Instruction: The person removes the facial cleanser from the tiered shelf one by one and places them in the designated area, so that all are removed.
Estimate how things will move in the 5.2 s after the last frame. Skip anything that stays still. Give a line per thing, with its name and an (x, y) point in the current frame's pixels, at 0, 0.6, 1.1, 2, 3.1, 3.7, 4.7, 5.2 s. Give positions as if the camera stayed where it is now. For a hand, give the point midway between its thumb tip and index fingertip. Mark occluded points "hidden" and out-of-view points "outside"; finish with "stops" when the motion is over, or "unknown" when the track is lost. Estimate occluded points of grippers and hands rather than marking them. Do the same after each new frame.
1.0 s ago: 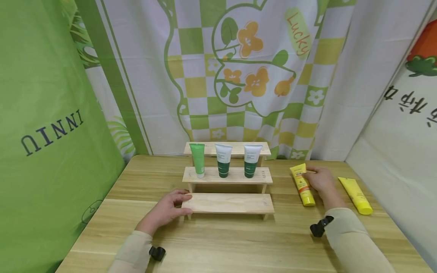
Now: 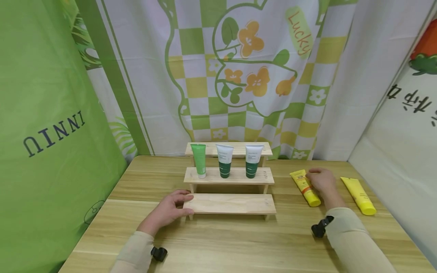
white and dark green tube: (253, 162) (253, 162) (253, 162) (253, 162) (252, 161) (253, 161) (261, 163) (284, 173)
right hand: (309, 172) (304, 166) (298, 162) (274, 159) (261, 153) (260, 152) (269, 153) (291, 162)

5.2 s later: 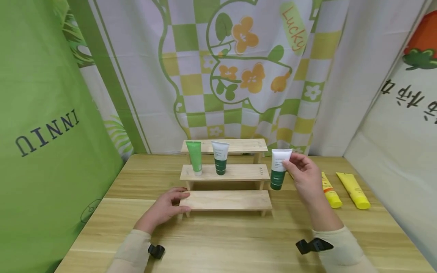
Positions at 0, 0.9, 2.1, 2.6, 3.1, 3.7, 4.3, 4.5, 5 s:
white and dark green tube: (279, 169) (327, 187) hidden hidden (360, 230) (337, 236) stops
right hand: (286, 158) (333, 175) unknown

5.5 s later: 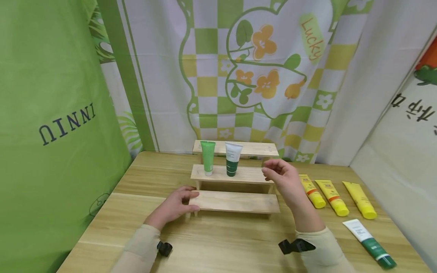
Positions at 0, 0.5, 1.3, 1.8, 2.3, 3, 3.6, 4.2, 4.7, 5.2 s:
white and dark green tube: (232, 159) (232, 159) (232, 159) (233, 159) (233, 159) (234, 164) (243, 170) (256, 169) (271, 173) (279, 179)
right hand: (266, 167) (255, 159) (245, 153) (243, 151) (241, 151) (243, 152) (252, 156) (266, 156) (281, 159) (288, 164)

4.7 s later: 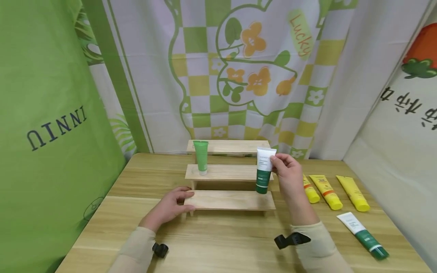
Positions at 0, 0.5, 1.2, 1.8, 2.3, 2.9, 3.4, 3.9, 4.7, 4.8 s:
white and dark green tube: (264, 171) (273, 176) (286, 186) (294, 195) (303, 207) (306, 214) (311, 218) (313, 219) (322, 223) (324, 223)
right hand: (274, 156) (281, 160) (291, 171) (298, 178) (305, 189) (307, 195) (311, 199) (313, 202) (321, 206) (323, 207)

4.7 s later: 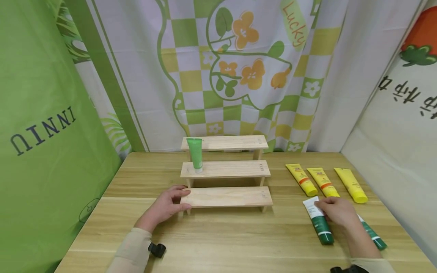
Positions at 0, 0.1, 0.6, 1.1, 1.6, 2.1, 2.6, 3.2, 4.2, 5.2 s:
light green tube: (196, 155) (196, 155) (196, 155) (196, 155) (196, 155) (196, 155) (196, 155) (196, 155) (196, 155) (208, 163)
right hand: (319, 201) (320, 201) (328, 201) (325, 198) (303, 178) (265, 161) (220, 152) (204, 144) (201, 146) (215, 153)

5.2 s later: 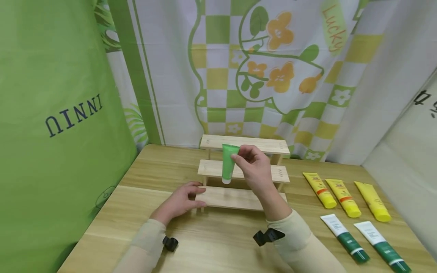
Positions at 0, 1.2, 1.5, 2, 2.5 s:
light green tube: (229, 164) (290, 185) (307, 196) (311, 213) (318, 232)
right hand: (238, 154) (301, 173) (316, 182) (315, 194) (317, 211)

